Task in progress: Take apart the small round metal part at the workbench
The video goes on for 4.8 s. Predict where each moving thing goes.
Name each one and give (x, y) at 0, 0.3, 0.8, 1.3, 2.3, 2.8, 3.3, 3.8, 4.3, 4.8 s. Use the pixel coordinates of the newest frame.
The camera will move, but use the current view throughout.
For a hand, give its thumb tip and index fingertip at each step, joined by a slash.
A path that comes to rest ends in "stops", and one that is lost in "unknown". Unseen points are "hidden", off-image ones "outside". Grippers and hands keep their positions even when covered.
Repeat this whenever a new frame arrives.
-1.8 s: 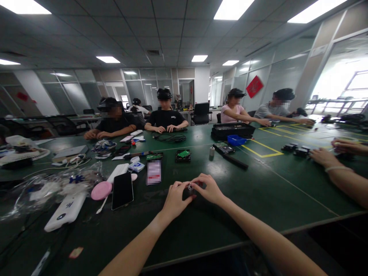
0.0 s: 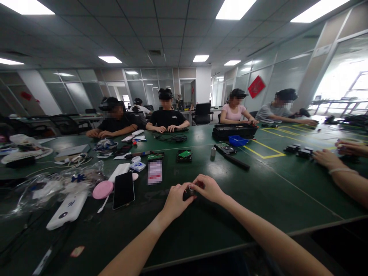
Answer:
right hand: (192, 187)/(194, 187) (192, 190)/(193, 188) (192, 188)/(192, 186) (195, 183)/(195, 175) (201, 199)/(197, 192) (197, 182)/(197, 179) (193, 190)/(190, 189) (192, 194)/(189, 191) (201, 186)/(199, 184) (205, 201)/(201, 194)

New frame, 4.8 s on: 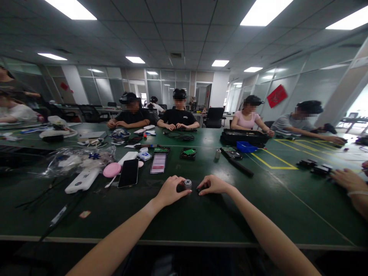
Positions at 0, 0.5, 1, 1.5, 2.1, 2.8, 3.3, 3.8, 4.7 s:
right hand: (200, 195)/(198, 188) (194, 180)/(193, 179) (191, 183)/(188, 183) (190, 186)/(189, 184) (200, 194)/(196, 189) (191, 181)/(188, 178) (192, 179)/(188, 173) (189, 182)/(187, 181) (197, 189)/(194, 183)

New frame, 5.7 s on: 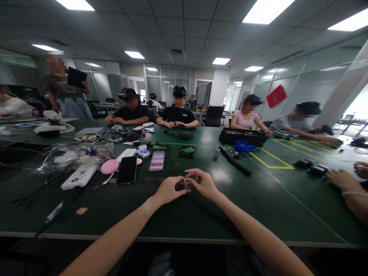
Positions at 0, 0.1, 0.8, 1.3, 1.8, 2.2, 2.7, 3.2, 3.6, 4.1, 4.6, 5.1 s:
right hand: (189, 180)/(186, 172) (189, 180)/(186, 172) (187, 181)/(187, 170) (195, 184)/(193, 172) (195, 184)/(192, 172) (190, 181)/(189, 169) (189, 182)/(187, 172) (189, 182)/(186, 173) (189, 182)/(187, 172) (197, 186)/(193, 179) (195, 188)/(192, 177) (188, 180)/(187, 172)

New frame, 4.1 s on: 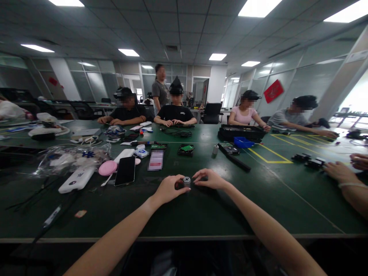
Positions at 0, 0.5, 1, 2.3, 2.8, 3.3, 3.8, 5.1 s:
right hand: (196, 184)/(193, 177) (195, 186)/(192, 175) (188, 178)/(186, 170) (196, 188)/(193, 181) (197, 190)/(192, 180) (189, 178)/(187, 170) (189, 178)/(185, 173) (198, 188)/(195, 182)

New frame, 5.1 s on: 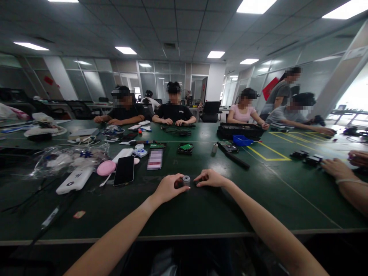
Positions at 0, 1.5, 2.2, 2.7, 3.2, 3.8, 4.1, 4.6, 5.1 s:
right hand: (198, 186)/(194, 181) (187, 177)/(187, 178) (191, 175)/(192, 177) (196, 184)/(194, 184) (187, 175)/(185, 176) (186, 177)/(188, 178) (186, 177)/(188, 177) (190, 172)/(189, 173) (197, 187)/(195, 183)

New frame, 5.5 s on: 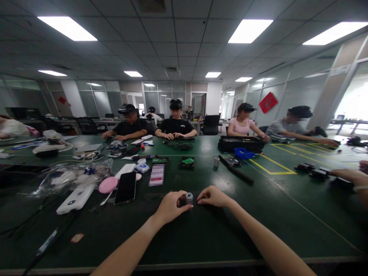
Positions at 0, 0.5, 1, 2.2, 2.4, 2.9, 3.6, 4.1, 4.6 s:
right hand: (199, 202)/(198, 200) (190, 194)/(188, 194) (190, 196)/(190, 195) (199, 204)/(198, 201) (199, 206)/(198, 202) (191, 192)/(190, 191) (190, 195)/(188, 193) (194, 189)/(193, 189) (199, 206)/(198, 201)

